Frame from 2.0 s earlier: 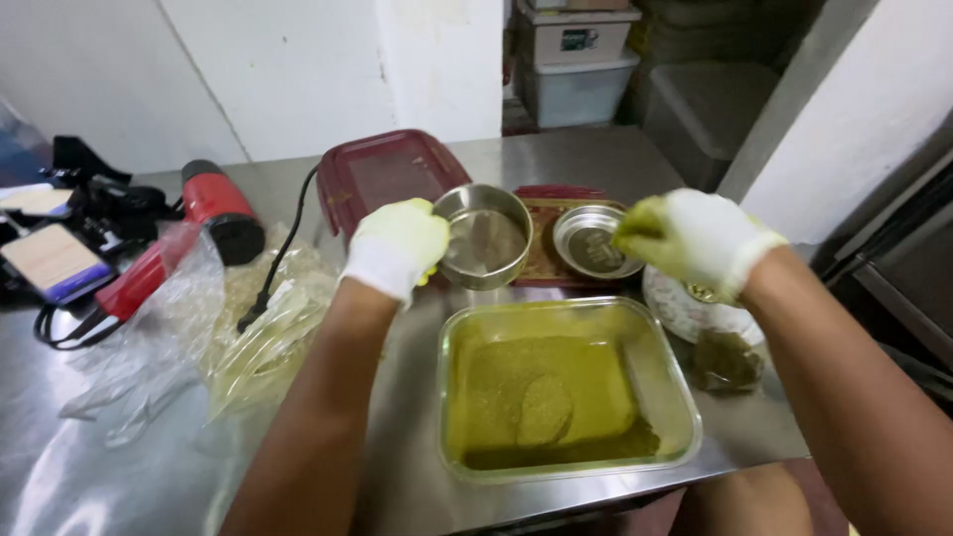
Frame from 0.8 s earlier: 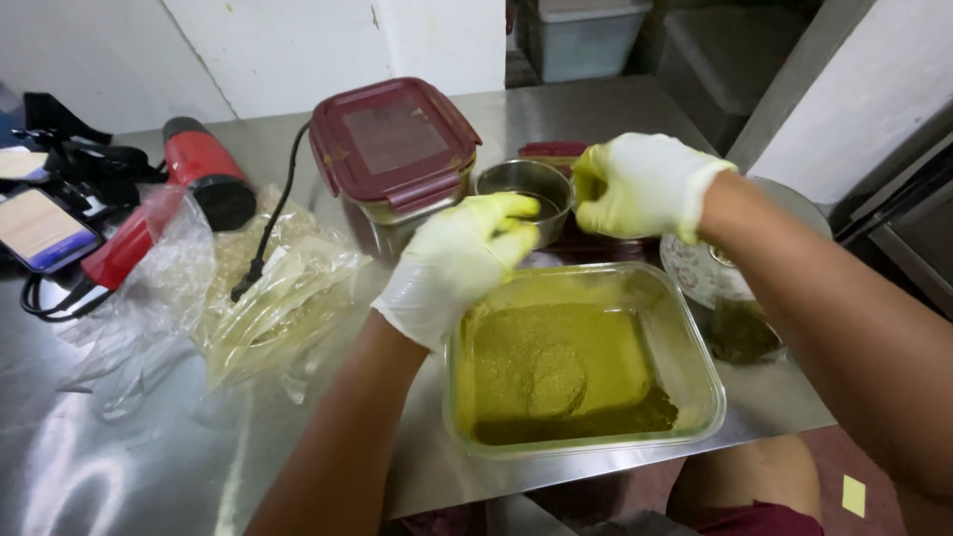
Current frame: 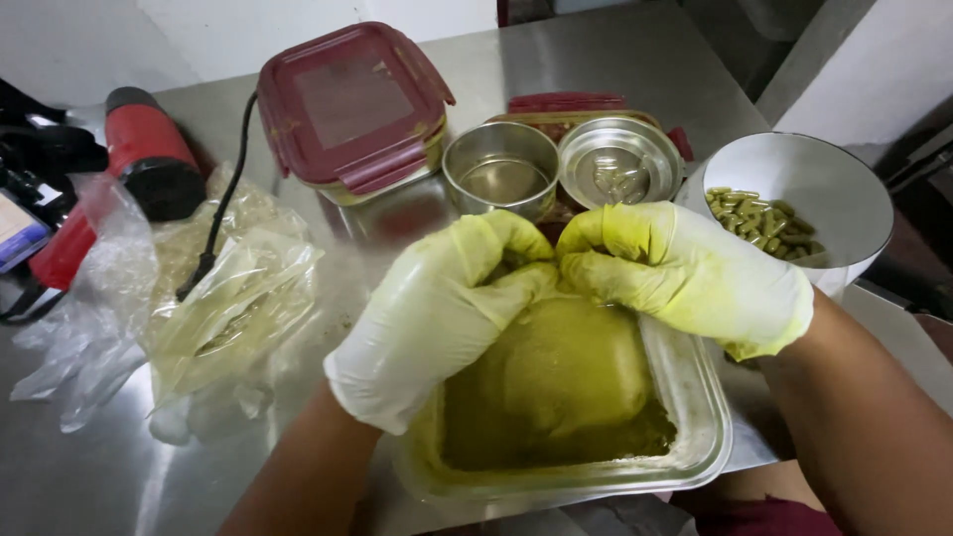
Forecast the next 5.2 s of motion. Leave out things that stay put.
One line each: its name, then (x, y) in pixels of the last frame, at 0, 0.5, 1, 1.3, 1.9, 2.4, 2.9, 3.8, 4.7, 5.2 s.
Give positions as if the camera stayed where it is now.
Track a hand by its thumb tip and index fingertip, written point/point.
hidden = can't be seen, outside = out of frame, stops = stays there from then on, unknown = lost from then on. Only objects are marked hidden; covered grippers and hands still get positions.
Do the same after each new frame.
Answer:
small pill capsule: (558, 264) (566, 305) hidden hidden hidden hidden hidden hidden hidden hidden
left hand: (537, 277)/(550, 268) (547, 331)/(561, 315) (509, 297)/(502, 302) (514, 293)/(502, 296) (508, 311)/(512, 306) (522, 315)/(523, 305) (524, 316)/(511, 318) (522, 318)/(517, 311) (520, 313)/(526, 313) (526, 315)/(528, 311)
right hand: (572, 272)/(550, 271) (573, 310)/(559, 309) (591, 350)/(544, 336) (562, 356)/(509, 321) (550, 340)/(549, 357) (575, 336)/(585, 360) (539, 339)/(527, 350) (542, 332)/(497, 308) (572, 410)/(530, 373) (540, 345)/(489, 313)

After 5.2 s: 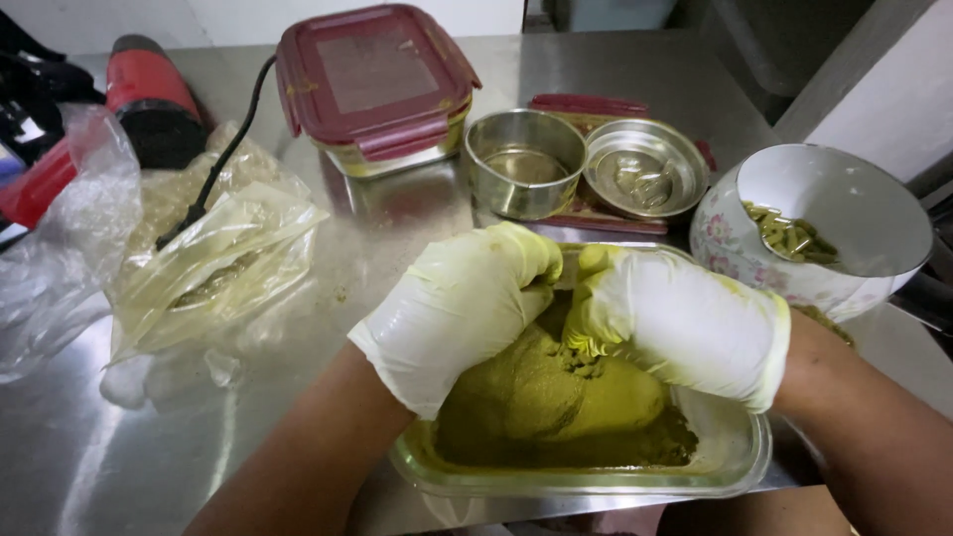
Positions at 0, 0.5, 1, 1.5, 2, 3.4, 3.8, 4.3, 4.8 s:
small pill capsule: hidden hidden hidden (584, 301) (588, 254) (580, 253) (581, 252) (584, 247) (575, 237)
left hand: (543, 297)/(545, 293) (541, 294)/(548, 291) (538, 296)/(565, 282) (567, 301)/(577, 281) (560, 281)/(586, 236) (567, 272)/(564, 247) (571, 278)/(570, 247) (575, 272)/(575, 240) (564, 248)/(570, 224)
right hand: (564, 322)/(507, 286) (577, 314)/(519, 290) (585, 325)/(498, 266) (623, 326)/(609, 332) (613, 252)/(603, 232) (593, 236)/(591, 242) (596, 240)/(593, 229) (607, 235)/(599, 224) (597, 242)/(598, 236)

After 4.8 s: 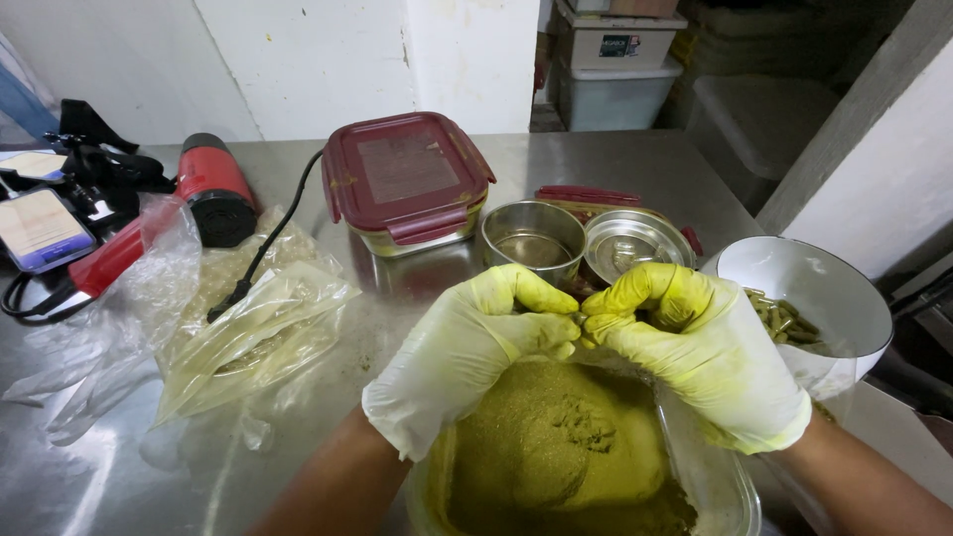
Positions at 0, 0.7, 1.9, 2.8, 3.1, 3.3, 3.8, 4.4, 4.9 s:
small pill capsule: (579, 319) (576, 320) hidden (503, 239) stops
left hand: (569, 330)/(574, 309) (569, 327)/(572, 310) (509, 257)/(529, 272) (546, 322)/(546, 312) (547, 328)/(549, 320) (549, 336)/(549, 322) (566, 349)/(588, 327) (553, 356)/(578, 337) (559, 349)/(577, 337)
right hand: (597, 325)/(598, 320) (594, 326)/(596, 332) (644, 367)/(628, 367) (630, 240)/(623, 232) (614, 249)/(608, 238) (597, 227)/(603, 214) (579, 355)/(579, 341) (625, 476)/(608, 474) (598, 444)/(579, 443)

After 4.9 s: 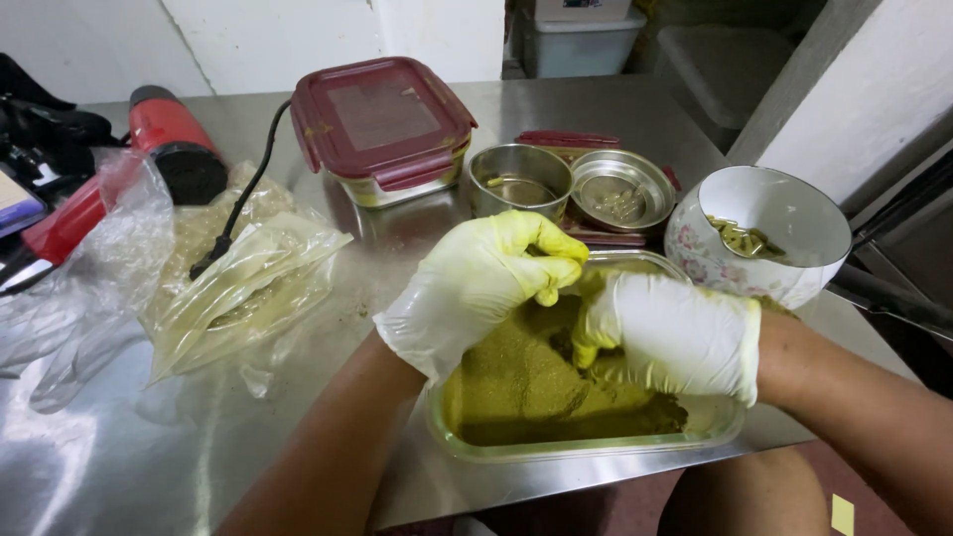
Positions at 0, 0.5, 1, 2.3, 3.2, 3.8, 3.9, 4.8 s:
small pill capsule: hidden hidden hidden hidden hidden (620, 283) (615, 283) (599, 271)
left hand: (569, 273)/(583, 262) (560, 256)/(564, 238) (548, 242)/(554, 229) (550, 250)/(558, 244) (550, 254)/(558, 241) (604, 294)/(604, 268) (608, 297)/(603, 268) (593, 293)/(591, 264)
right hand: (600, 365)/(583, 365) (594, 356)/(563, 348) (604, 336)/(573, 324) (584, 334)/(561, 306) (574, 343)/(575, 325) (620, 286)/(626, 256) (616, 284)/(623, 257) (607, 283)/(622, 268)

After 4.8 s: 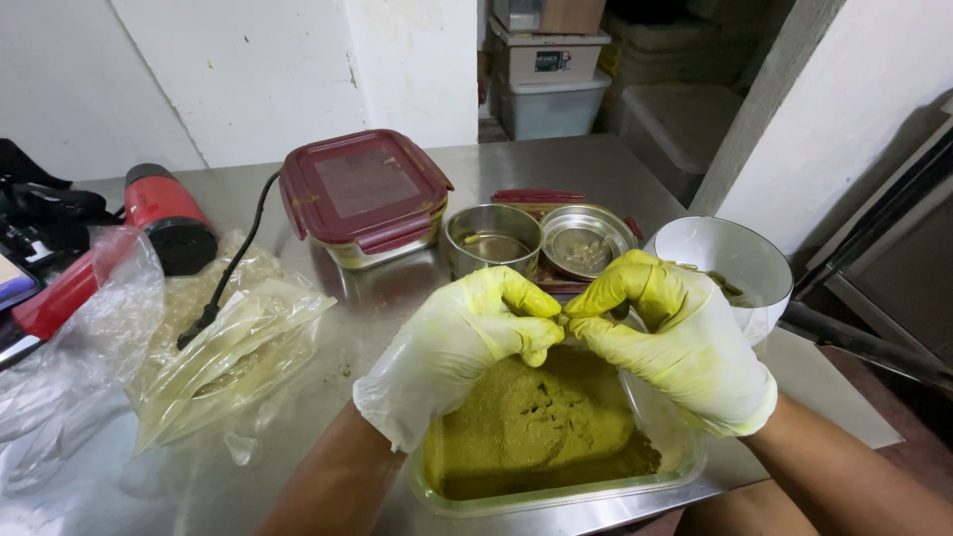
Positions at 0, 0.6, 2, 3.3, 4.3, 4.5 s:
small pill capsule: (563, 319) (561, 321) hidden (487, 234) stops
left hand: (557, 340)/(554, 313) (552, 338)/(553, 312) (527, 348)/(514, 344) (520, 339)/(514, 344) (550, 354)/(549, 339) (551, 358)/(552, 344)
right hand: (566, 331)/(577, 317) (557, 335)/(576, 326) (510, 236)/(512, 224) (569, 239)/(572, 224) (580, 372)/(580, 360) (581, 376)/(577, 365)

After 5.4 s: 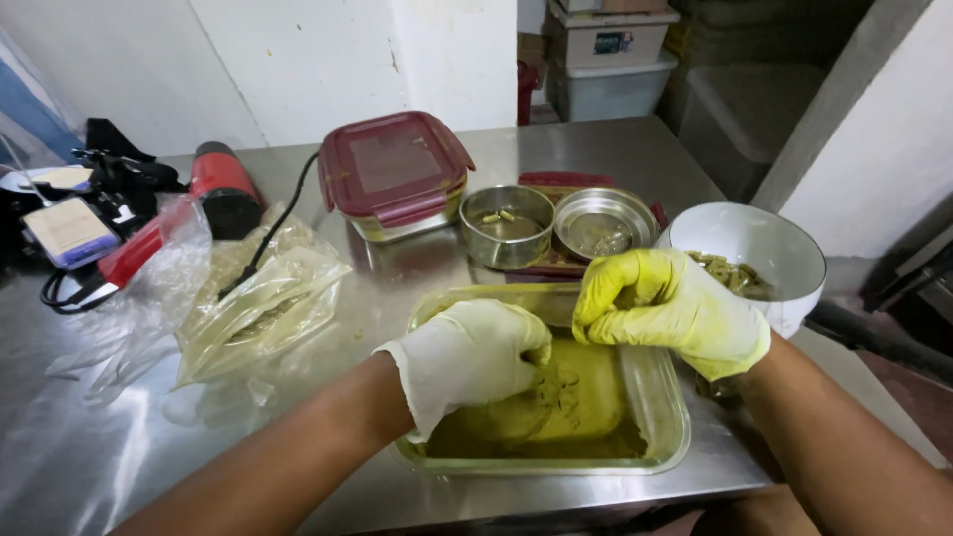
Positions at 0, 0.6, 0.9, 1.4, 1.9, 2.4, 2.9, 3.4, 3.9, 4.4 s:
left hand: (530, 372)/(529, 364) (547, 388)/(535, 389) (554, 360)/(539, 359) (544, 352)/(533, 347) (533, 350)/(528, 336) (542, 315)/(551, 307) (545, 305)/(558, 287) (541, 307)/(554, 294) (544, 301)/(550, 296) (541, 295)/(550, 294)
right hand: (583, 338)/(582, 316) (587, 328)/(592, 297) (588, 332)/(592, 299) (590, 333)/(592, 298) (586, 333)/(589, 296) (587, 317)/(586, 304) (582, 310)/(576, 291) (573, 313)/(570, 293) stops

